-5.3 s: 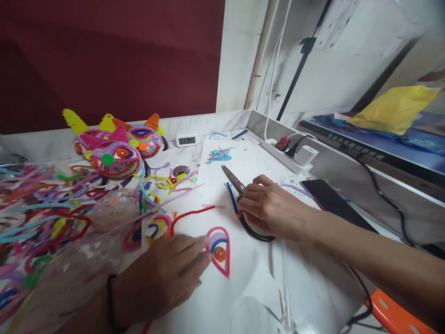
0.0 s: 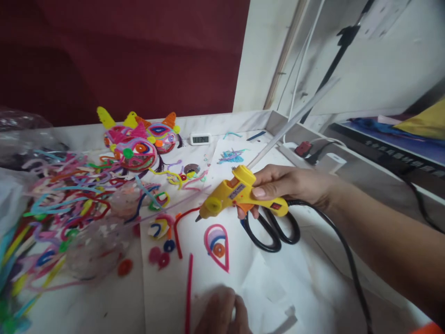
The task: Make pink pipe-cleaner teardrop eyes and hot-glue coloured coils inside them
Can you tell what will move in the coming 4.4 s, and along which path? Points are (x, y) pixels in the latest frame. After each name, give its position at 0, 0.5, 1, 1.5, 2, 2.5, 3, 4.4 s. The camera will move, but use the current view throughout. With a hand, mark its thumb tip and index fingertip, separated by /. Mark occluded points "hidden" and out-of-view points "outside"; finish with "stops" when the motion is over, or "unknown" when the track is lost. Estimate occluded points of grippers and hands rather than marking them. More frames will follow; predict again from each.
yellow hot glue gun: (240, 194) (249, 202) (237, 210) (224, 209) (217, 209) (216, 210) (213, 211) (211, 209)
pink pipe-cleaner teardrop eye: (218, 247) (210, 264) (205, 275) stops
right hand: (253, 198)/(237, 208) (261, 206)/(243, 215) (248, 217)/(237, 229) (233, 212)/(224, 224) (226, 211)/(219, 225) (225, 210)/(217, 224) (222, 214)/(217, 228) (217, 209)/(224, 223)

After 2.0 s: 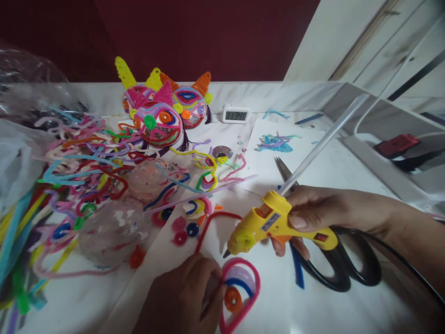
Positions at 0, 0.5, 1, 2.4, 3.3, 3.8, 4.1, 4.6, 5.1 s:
yellow hot glue gun: (275, 221) (275, 223) (267, 223) (264, 217) (276, 210) (294, 219) (312, 223) outside (393, 271)
left hand: (211, 283)/(218, 285) (211, 285)/(219, 286) (211, 281)/(219, 286) (211, 281)/(218, 287) (215, 282)/(227, 273) (220, 285)/(229, 273) (219, 285)/(230, 274) (215, 286)/(227, 272) (217, 287)/(229, 268)
right hand: (292, 228)/(271, 242) (292, 227)/(270, 242) (283, 230)/(270, 247) (276, 221)/(280, 242) (292, 218)/(292, 244) (313, 229)/(297, 249) (336, 236)/(320, 256) unknown

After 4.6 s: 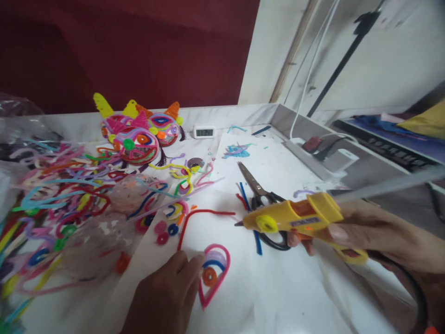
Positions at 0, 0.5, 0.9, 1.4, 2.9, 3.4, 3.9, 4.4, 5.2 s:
yellow hot glue gun: (314, 220) (307, 226) (299, 227) stops
left hand: (195, 273)/(206, 261) (196, 271)/(206, 257) (194, 269)/(207, 260) (193, 272)/(206, 262) (193, 279)/(204, 267) (191, 279)/(203, 271) (193, 281)/(204, 269) (191, 279)/(204, 270) (193, 279)/(200, 274)
right hand: (321, 234)/(301, 244) (322, 241)/(312, 218) (314, 243)/(297, 227) (231, 260)/(227, 260) (226, 256)/(223, 263) (224, 253)/(225, 262) (220, 259)/(226, 266) (230, 256)/(231, 265) (232, 263)/(235, 267)

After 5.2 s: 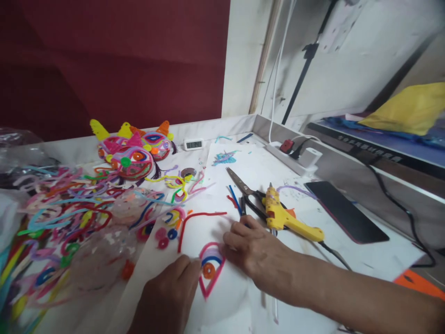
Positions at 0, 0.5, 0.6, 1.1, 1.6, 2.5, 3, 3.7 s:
short red pipe-cleaner piece: (232, 200) (232, 200) (232, 200) (232, 200) (232, 200) (232, 199) (232, 199) (255, 235)
left hand: (195, 272)/(201, 271) (197, 286)/(203, 276) (198, 288)/(205, 274) (192, 286)/(202, 268) (193, 286)/(203, 275) (195, 289)/(204, 267) (197, 289)/(203, 277) (196, 272)/(201, 261)
right hand: (228, 256)/(232, 260) (228, 256)/(232, 260) (228, 256)/(231, 259) (229, 256)/(230, 259) (232, 260)/(229, 260) (227, 199)/(229, 192) (223, 194)/(228, 194) (251, 232)/(242, 224)

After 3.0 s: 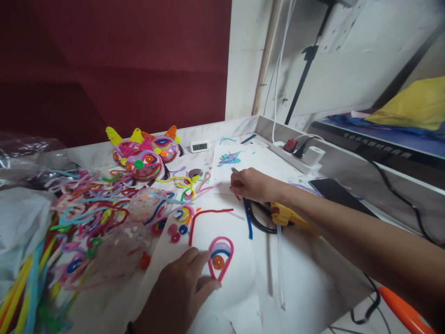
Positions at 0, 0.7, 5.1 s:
short red pipe-cleaner piece: (238, 196) (260, 226) (238, 271)
left hand: (208, 279)/(213, 269) (207, 261)/(211, 252) (235, 272)/(242, 285)
right hand: (229, 192)/(234, 192) (256, 224)/(248, 217) (243, 276)/(250, 292)

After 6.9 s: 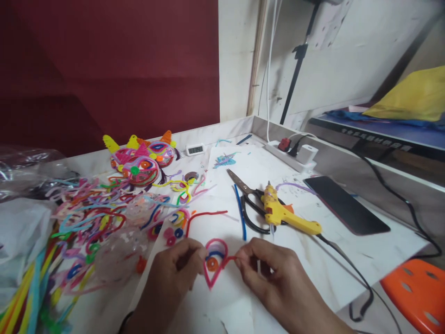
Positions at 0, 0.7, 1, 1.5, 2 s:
yellow hot glue gun: (282, 212) (282, 212) (282, 212) (281, 210) (299, 195)
short red pipe-cleaner piece: (229, 260) (215, 252) (217, 260) (215, 257) hidden
left hand: (205, 250)/(205, 266) (203, 251)/(209, 255) (212, 262)/(219, 268) (218, 258)/(213, 266) unknown
right hand: (240, 260)/(240, 273) (224, 255)/(226, 267) (223, 265)/(225, 277) (298, 220)/(284, 215) (319, 205)/(303, 196)

